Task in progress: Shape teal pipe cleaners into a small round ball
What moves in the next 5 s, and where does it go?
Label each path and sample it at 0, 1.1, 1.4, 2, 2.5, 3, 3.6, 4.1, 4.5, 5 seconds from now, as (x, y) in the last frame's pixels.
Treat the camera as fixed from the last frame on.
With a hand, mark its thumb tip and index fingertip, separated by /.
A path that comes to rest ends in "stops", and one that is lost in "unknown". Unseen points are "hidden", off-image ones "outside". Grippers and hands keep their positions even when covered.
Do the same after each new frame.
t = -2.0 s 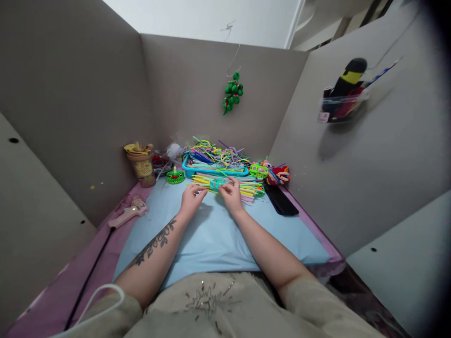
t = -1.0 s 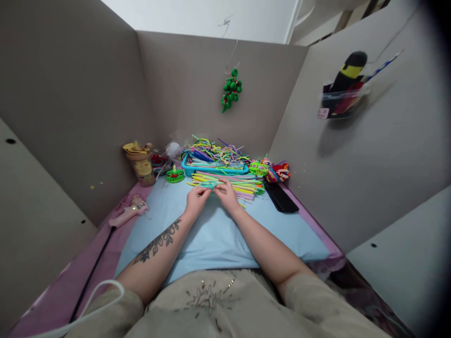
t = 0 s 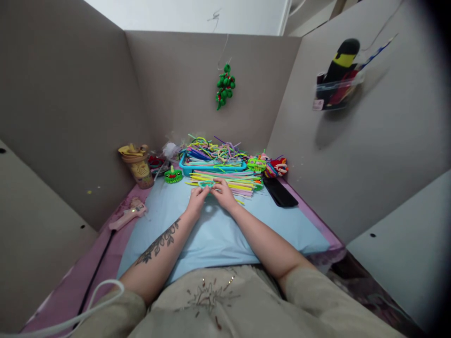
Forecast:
teal woven pipe cleaner ball: (208, 186) (208, 189) (208, 190) (210, 193) (209, 190) (209, 189) (209, 194) stops
right hand: (211, 190)/(210, 192) (212, 188)/(212, 191) (213, 187)/(213, 190) (212, 189)/(213, 192) (220, 183)/(215, 183) (220, 183)/(217, 183) (209, 194)/(210, 191) (210, 197)/(211, 195) (211, 195)/(214, 196) (213, 194)/(216, 195)

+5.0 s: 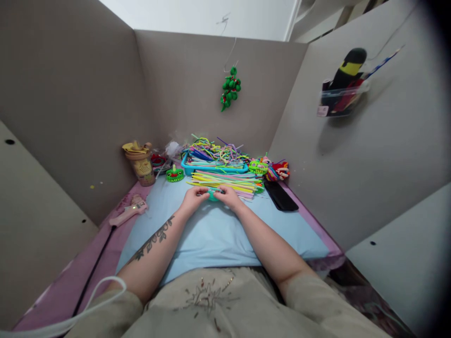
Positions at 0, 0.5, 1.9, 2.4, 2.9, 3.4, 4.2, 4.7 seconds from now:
left hand: (210, 195)/(209, 191) (207, 193)/(207, 195) (208, 194)/(211, 192) (209, 196)/(210, 196) (207, 193)/(206, 193) (205, 192)/(207, 190) (212, 200)/(213, 197) (196, 180)/(198, 176)
right hand: (214, 194)/(217, 196) (212, 198)/(213, 198) (211, 198)/(212, 194) (212, 198)/(214, 192) (213, 195)/(215, 190) (240, 183)/(234, 180) (233, 171)/(230, 169) (216, 179)/(211, 177)

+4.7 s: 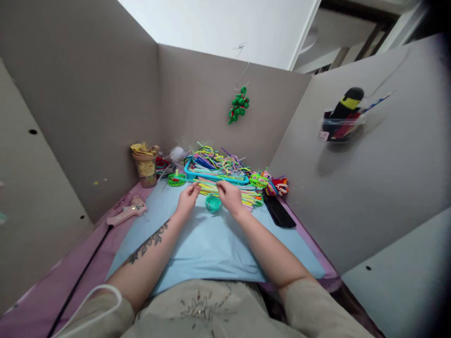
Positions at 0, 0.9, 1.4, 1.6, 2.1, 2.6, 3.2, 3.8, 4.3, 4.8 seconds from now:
long teal pipe cleaner: (207, 183) (182, 194) (177, 198) (175, 199) (176, 198) stops
left hand: (199, 187)/(201, 184) (209, 202)/(215, 197) (203, 195)/(206, 191) (202, 195)/(205, 190) (206, 196)/(207, 195) (206, 196)/(206, 199) (208, 196)/(206, 200) (208, 197)/(206, 201) (210, 200)/(209, 204) (210, 201)/(207, 206)
right hand: (219, 188)/(214, 185) (217, 209)/(214, 206) (214, 197)/(215, 199) (212, 199)/(213, 200) (210, 200)/(211, 201) (211, 201)/(211, 194) (209, 203)/(207, 198) (213, 198)/(211, 200) (212, 202)/(212, 204) (208, 206)/(210, 207)

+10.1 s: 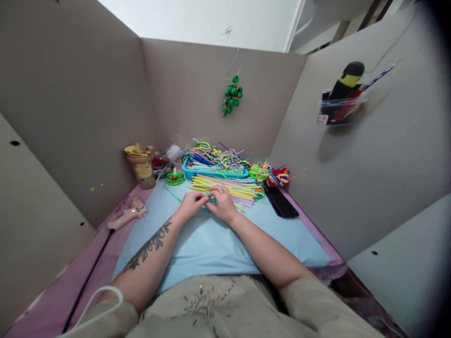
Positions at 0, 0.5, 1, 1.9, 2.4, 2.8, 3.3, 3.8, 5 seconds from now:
long teal pipe cleaner: (175, 196) (175, 195) (175, 196) (175, 195) (173, 196) (174, 198) (175, 198) (175, 197) (184, 189)
left hand: (207, 198)/(207, 202) (207, 203)/(208, 205) (205, 200)/(206, 203) (206, 199)/(205, 201) (202, 192)/(197, 192) (205, 193)/(201, 193) (205, 198)/(209, 197) (204, 197)/(209, 197) (190, 185)/(192, 185)
right hand: (206, 203)/(208, 197) (209, 202)/(209, 203) (209, 203)/(208, 196) (211, 204)/(213, 202) (215, 193)/(217, 190) (211, 195)/(214, 199) (211, 196)/(214, 200) (212, 197)/(214, 199) (216, 194)/(217, 194)

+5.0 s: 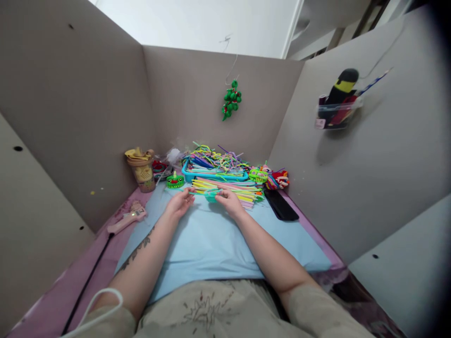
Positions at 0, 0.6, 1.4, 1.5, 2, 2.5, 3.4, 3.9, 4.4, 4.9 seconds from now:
teal woven pipe cleaner ball: (211, 196) (226, 190) (211, 199) (211, 200) (210, 200) (209, 201) (213, 195) (215, 192) (210, 197) (210, 197)
long teal pipe cleaner: (185, 192) (190, 191) (203, 214) (202, 216) (201, 213) (202, 219) (194, 207) (219, 204) (216, 220) (204, 224)
left hand: (190, 188)/(192, 189) (171, 185)/(169, 181) (203, 198)/(204, 198) (204, 199)/(205, 198) (205, 199)/(206, 198) (205, 198)/(206, 199) (221, 207)/(224, 209) (224, 211)/(227, 205) (204, 195)/(204, 194) (206, 197)/(208, 194)
right hand: (216, 197)/(217, 197) (230, 187)/(230, 188) (217, 198)/(216, 197) (215, 199)/(214, 198) (213, 199)/(212, 199) (212, 200)/(209, 196) (209, 200)/(207, 198) (217, 192)/(217, 191) (213, 196)/(212, 194) (212, 196)/(211, 194)

